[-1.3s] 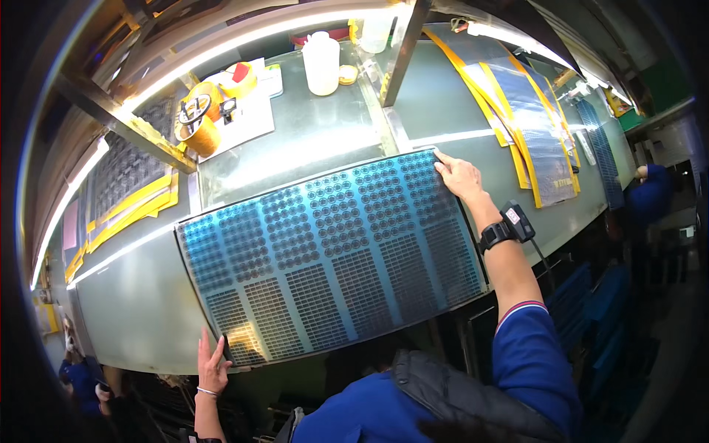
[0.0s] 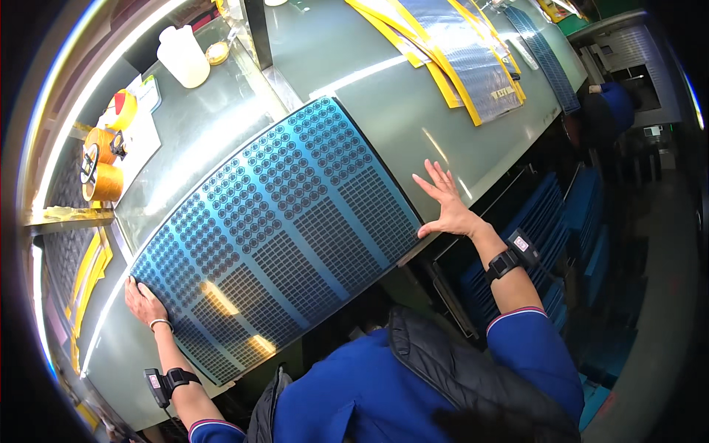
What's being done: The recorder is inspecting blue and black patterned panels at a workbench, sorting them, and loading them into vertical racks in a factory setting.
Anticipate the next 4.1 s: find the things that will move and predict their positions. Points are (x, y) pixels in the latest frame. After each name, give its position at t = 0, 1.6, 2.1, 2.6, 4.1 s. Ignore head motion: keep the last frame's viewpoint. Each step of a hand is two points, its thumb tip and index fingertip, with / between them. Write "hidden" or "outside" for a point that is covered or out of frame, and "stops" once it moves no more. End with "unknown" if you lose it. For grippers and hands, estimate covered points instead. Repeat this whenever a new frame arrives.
large blue panel with black circle and grid pattern: (277, 238) (264, 310) (180, 423) hidden hidden
left hand: (138, 284)/(130, 277) (213, 386)/(208, 386) unknown
right hand: (418, 236)/(415, 175) (415, 280)/(388, 290) (438, 257)/(434, 250) outside (521, 296)/(516, 294)

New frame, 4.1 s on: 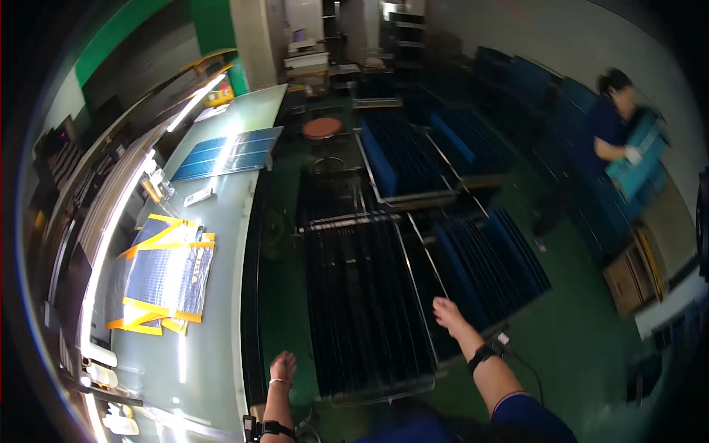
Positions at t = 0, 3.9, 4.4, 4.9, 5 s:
metal rack loaded with dark panels: (366, 305) (602, 397) (620, 406) (627, 426) (632, 423)
right hand: (434, 301)/(435, 298) outside outside unknown

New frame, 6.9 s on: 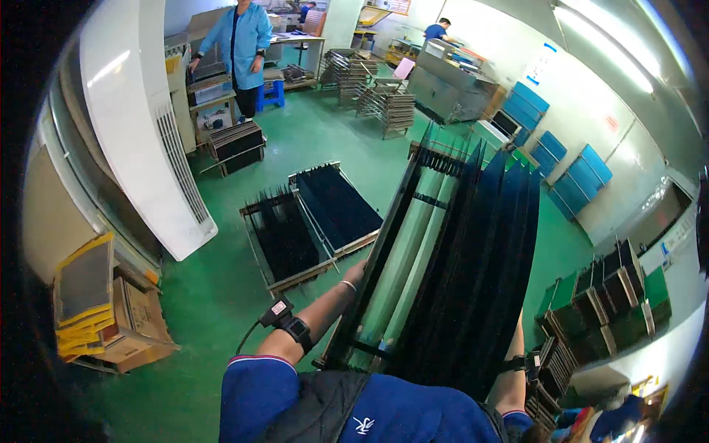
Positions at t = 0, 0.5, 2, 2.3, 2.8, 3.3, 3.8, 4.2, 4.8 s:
metal rack loaded with dark panels: (441, 266) (417, 194) (343, 182) (344, 181) (344, 181) hidden hidden hidden hidden
left hand: (366, 258)/(373, 269) (354, 207)/(366, 212) (314, 208)/(322, 212) (329, 241)/(334, 241) (394, 234)/(394, 235) (387, 423)/(377, 422) outside unknown
right hand: (517, 299)/(503, 298) (476, 200)/(467, 205) (379, 175)/(376, 181) (394, 176)/(393, 179) (370, 206)/(368, 206) (339, 378)/(329, 382) outside unknown

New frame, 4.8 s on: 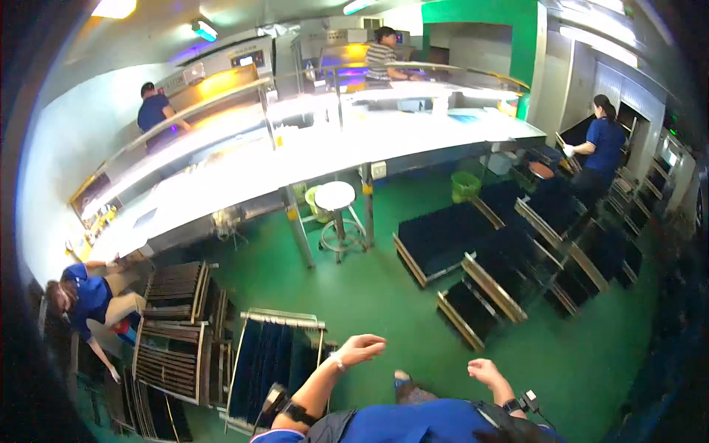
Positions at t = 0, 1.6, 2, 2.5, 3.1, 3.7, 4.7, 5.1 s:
stack of blue panels with black oval patterns: hidden (372, 91) (375, 95) (362, 131) (280, 163) (250, 183) stops
clear film with black oval pattern: hidden hidden hidden (376, 139) (291, 172) (257, 192) stops
left hand: (382, 345)/(384, 342) (308, 176)/(307, 181) (317, 163)/(315, 168) (352, 184)/(356, 189) (281, 186)/(278, 189) (236, 216)/(237, 218) (268, 347)/(268, 346) (268, 360)/(275, 365)
right hand: (467, 368)/(467, 364) (377, 93)/(377, 97) (383, 99)/(384, 99) (385, 145)/(386, 144) (291, 183)/(288, 187) (315, 161)/(314, 163) (320, 181)/(315, 172) (318, 190)/(313, 182)

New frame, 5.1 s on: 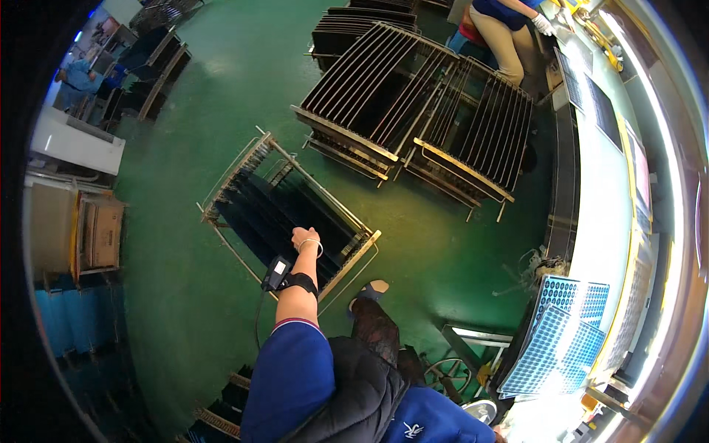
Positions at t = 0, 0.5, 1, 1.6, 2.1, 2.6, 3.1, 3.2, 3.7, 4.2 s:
plain blue panel: hidden (273, 224) (606, 296) (480, 401) (471, 404) (477, 421) (500, 442) (486, 433) stops
clear film with black oval pattern: (556, 352) (556, 352) (556, 352) (556, 352) (556, 352) (556, 352) (556, 352) (556, 352) (556, 352) (564, 334)
left hand: (311, 228)/(303, 233) (265, 236)/(257, 242) (568, 406)/(574, 398) (514, 427)/(515, 422) unknown
right hand: (491, 413)/(506, 414) (491, 413)/(503, 416) (511, 441)/(528, 423) outside outside outside outside outside/(518, 440) (519, 411)/(533, 407) (523, 373)/(548, 352)

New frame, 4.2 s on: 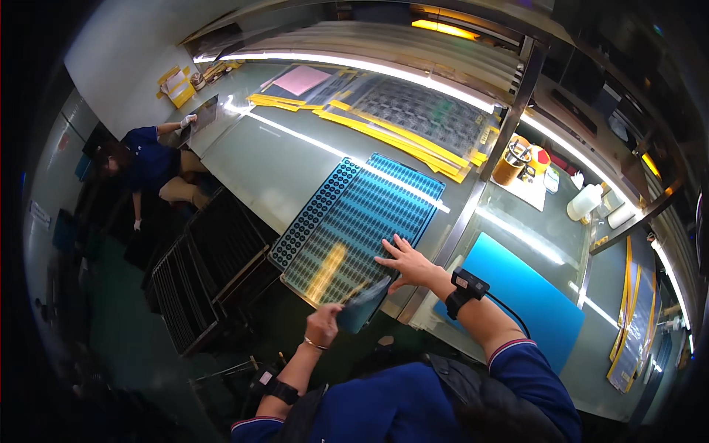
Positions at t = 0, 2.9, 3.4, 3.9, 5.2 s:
clear film with black oval pattern: (363, 235) (491, 310) (491, 310) (491, 310) (519, 305)

